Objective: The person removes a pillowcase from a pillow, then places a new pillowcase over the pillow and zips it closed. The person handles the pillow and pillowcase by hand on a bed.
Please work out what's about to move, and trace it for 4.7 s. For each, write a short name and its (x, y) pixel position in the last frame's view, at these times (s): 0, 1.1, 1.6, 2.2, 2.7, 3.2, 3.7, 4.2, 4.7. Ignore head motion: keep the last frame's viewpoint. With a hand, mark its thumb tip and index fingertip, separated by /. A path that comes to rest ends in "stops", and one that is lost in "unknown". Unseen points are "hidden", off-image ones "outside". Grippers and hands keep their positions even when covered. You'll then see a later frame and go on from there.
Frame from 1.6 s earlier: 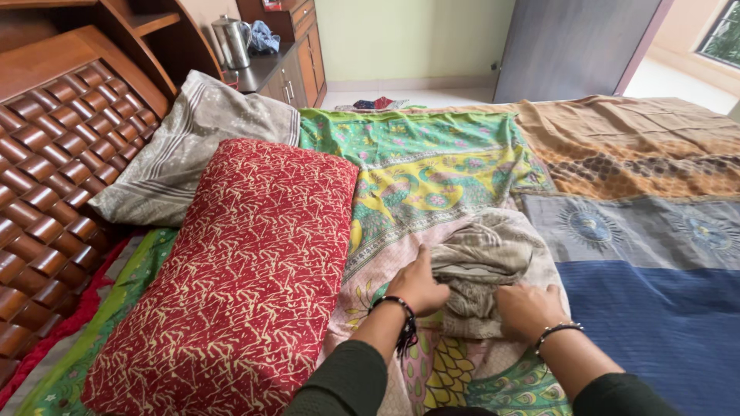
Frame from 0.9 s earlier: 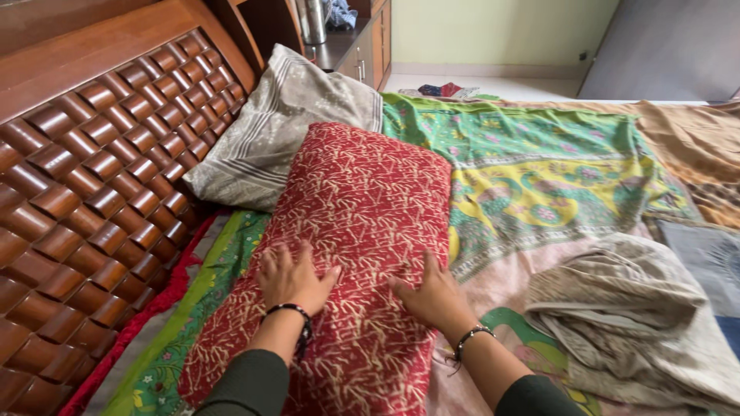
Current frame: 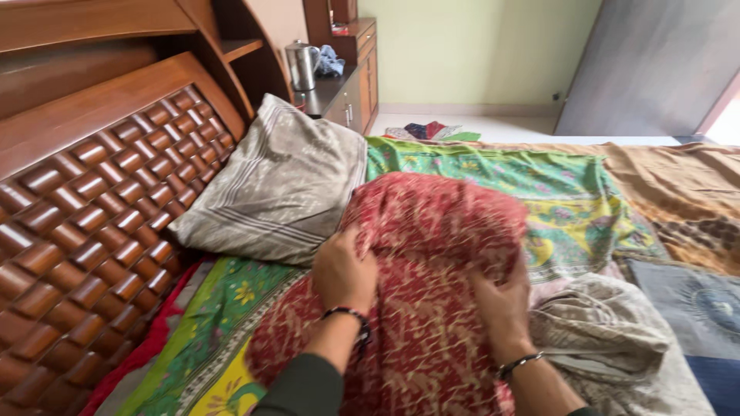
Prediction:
red patterned pillow: (416, 283) (535, 241) (519, 255) stops
pillow in grey and cream zippered pillowcase: (283, 185) (283, 185) (283, 185) (283, 185) (283, 185) (270, 184) (258, 176) (212, 158) (165, 151)
left hand: (363, 242)/(358, 234) (410, 313)/(408, 272) (314, 290)/(291, 262) (293, 294)/(283, 241) (293, 295)/(288, 245) (291, 298)/(281, 244) (267, 286)/(247, 206) (221, 213)/(211, 146) outside
right hand: (471, 265)/(504, 236) (432, 274)/(439, 268) (337, 277)/(345, 271) (325, 266)/(349, 256) (331, 265)/(338, 273) (333, 261)/(333, 268) (318, 236)/(318, 247) (265, 169)/(267, 187) (254, 110)/(338, 37)

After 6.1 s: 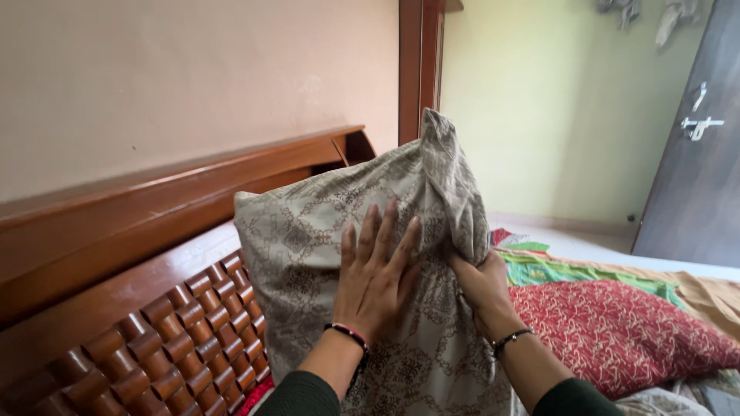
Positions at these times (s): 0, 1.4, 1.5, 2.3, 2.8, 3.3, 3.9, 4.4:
pillow in grey and cream zippered pillowcase: (370, 272) (390, 352) (389, 349) (396, 388) (398, 364) (395, 372) (401, 391) (408, 392)
left hand: (418, 264)/(415, 217) outside/(401, 384) outside/(407, 382) outside outside/(388, 400) outside outside outside
right hand: (448, 250)/(452, 242) outside/(424, 413) (437, 413)/(425, 396) outside outside/(415, 405) outside outside outside

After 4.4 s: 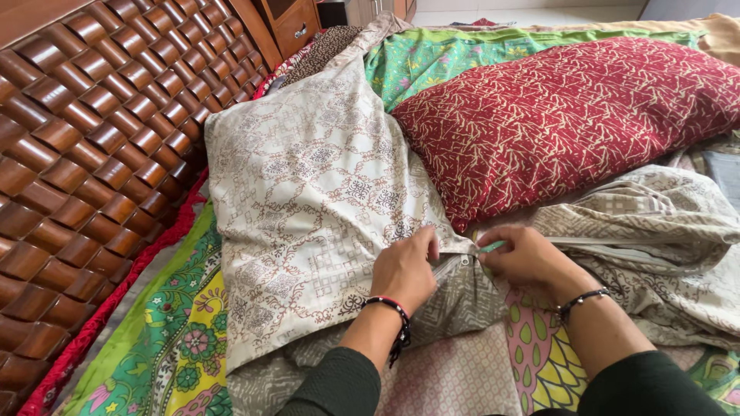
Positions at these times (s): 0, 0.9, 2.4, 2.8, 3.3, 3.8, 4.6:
left hand: (419, 259)/(431, 253) (464, 264)/(449, 256) (454, 256)/(448, 261) (459, 254)/(464, 245) (460, 256)/(453, 258) (451, 261)/(443, 264) (454, 264)/(445, 265)
right hand: (482, 259)/(478, 247) (477, 258)/(462, 246) (468, 245)/(471, 236) (465, 243)/(465, 242) (461, 236)/(469, 245) (456, 247)/(461, 245) (453, 250)/(464, 269)

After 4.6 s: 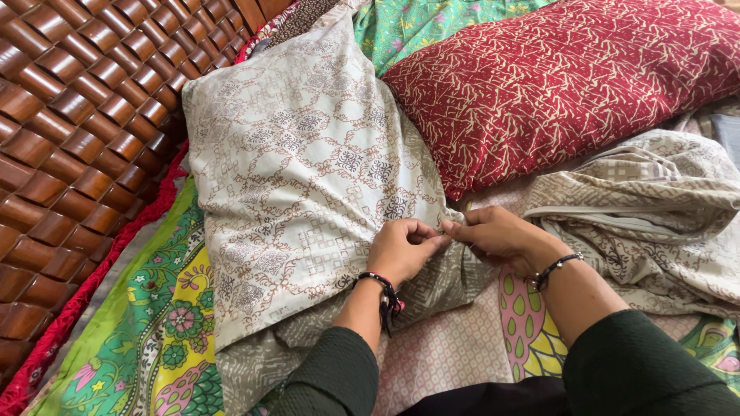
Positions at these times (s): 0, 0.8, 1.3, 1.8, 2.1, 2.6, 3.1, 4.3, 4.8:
left hand: (445, 240)/(436, 241) (439, 240)/(430, 242) (435, 241)/(430, 243) (432, 239)/(429, 242) (442, 243)/(431, 245) (448, 230)/(440, 235) (437, 242)/(429, 242) (426, 235)/(417, 240) (423, 233)/(419, 237)
right hand: (444, 225)/(455, 245) (443, 223)/(457, 243) (442, 222)/(445, 243) (439, 220)/(450, 244) (450, 227)/(469, 242) (461, 222)/(455, 234) (453, 231)/(450, 237) (435, 220)/(435, 231) (428, 221)/(431, 234)

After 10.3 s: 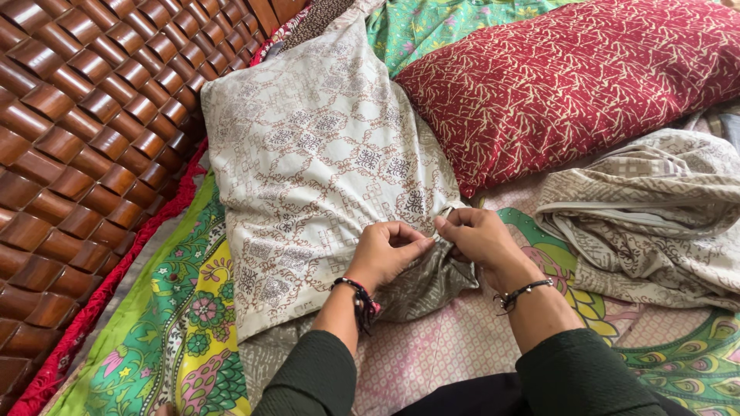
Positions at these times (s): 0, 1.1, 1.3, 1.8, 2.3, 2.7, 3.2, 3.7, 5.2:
left hand: (427, 242)/(423, 243) (428, 242)/(420, 243) (430, 239)/(420, 241) (417, 235)/(410, 238) (413, 240)/(406, 241) (413, 234)/(406, 238) (390, 235)/(380, 223) (424, 244)/(410, 237) (407, 249)/(397, 249)
right hand: (435, 220)/(443, 238) (432, 225)/(442, 242) (434, 221)/(447, 239) (434, 213)/(442, 237) (426, 223)/(440, 239) (421, 222)/(441, 250) (420, 221)/(435, 248) (425, 214)/(428, 238) (415, 233)/(431, 244)

